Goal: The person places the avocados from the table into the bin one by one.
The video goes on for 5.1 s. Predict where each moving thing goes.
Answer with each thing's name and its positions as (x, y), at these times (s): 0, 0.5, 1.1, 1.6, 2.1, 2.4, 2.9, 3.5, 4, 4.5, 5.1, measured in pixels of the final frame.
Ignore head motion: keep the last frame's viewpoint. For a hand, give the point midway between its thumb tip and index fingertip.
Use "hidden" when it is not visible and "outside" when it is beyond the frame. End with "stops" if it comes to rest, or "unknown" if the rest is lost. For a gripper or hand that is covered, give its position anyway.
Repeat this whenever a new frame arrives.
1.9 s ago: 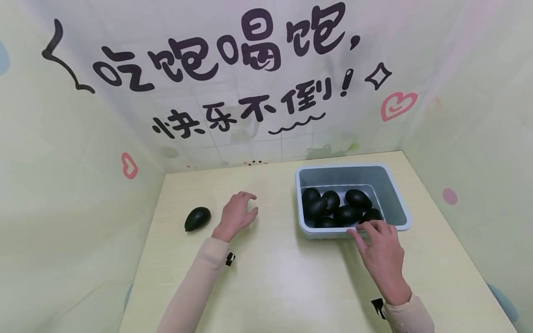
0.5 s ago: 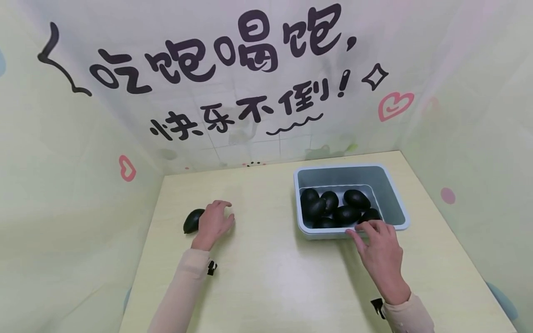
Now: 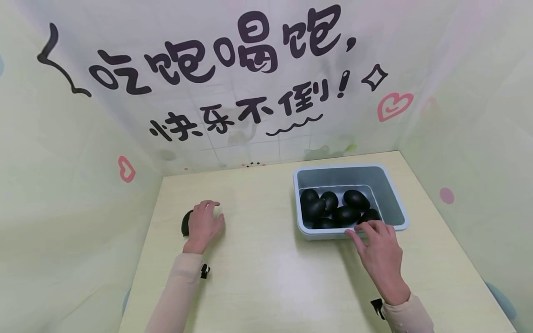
dark avocado: (194, 221) (194, 221) (202, 220) (203, 219) (202, 217) (202, 218) (202, 216) (202, 214) (202, 214) (204, 213) (206, 212)
left hand: (213, 209) (201, 209) (201, 214) (203, 214) (202, 212) (202, 212) (202, 210) (201, 208) (202, 208) (204, 208) (207, 207)

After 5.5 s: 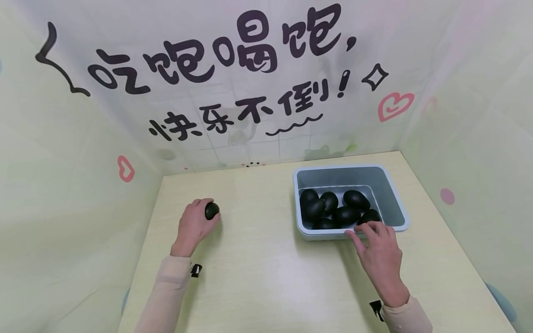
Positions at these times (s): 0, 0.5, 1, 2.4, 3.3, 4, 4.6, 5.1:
dark avocado: (207, 212) (210, 211) (211, 212) (221, 206) (230, 202) (248, 195) (263, 194) (277, 192)
left hand: (208, 207) (211, 206) (214, 207) (223, 201) (232, 197) (249, 191) (265, 190) (279, 189)

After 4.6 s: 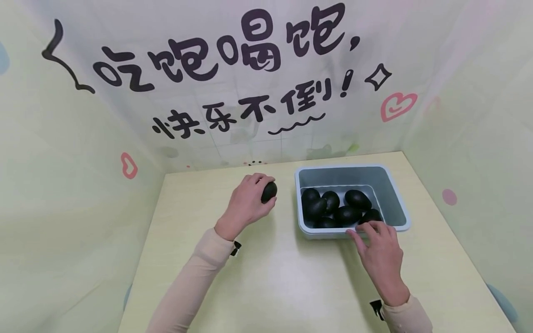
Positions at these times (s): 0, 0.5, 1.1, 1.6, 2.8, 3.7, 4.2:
dark avocado: (265, 192) (279, 191) (291, 191) (306, 194) (326, 199) (331, 202) (332, 205)
left hand: (267, 188) (281, 187) (292, 189) (306, 191) (325, 200) (331, 204) (333, 206)

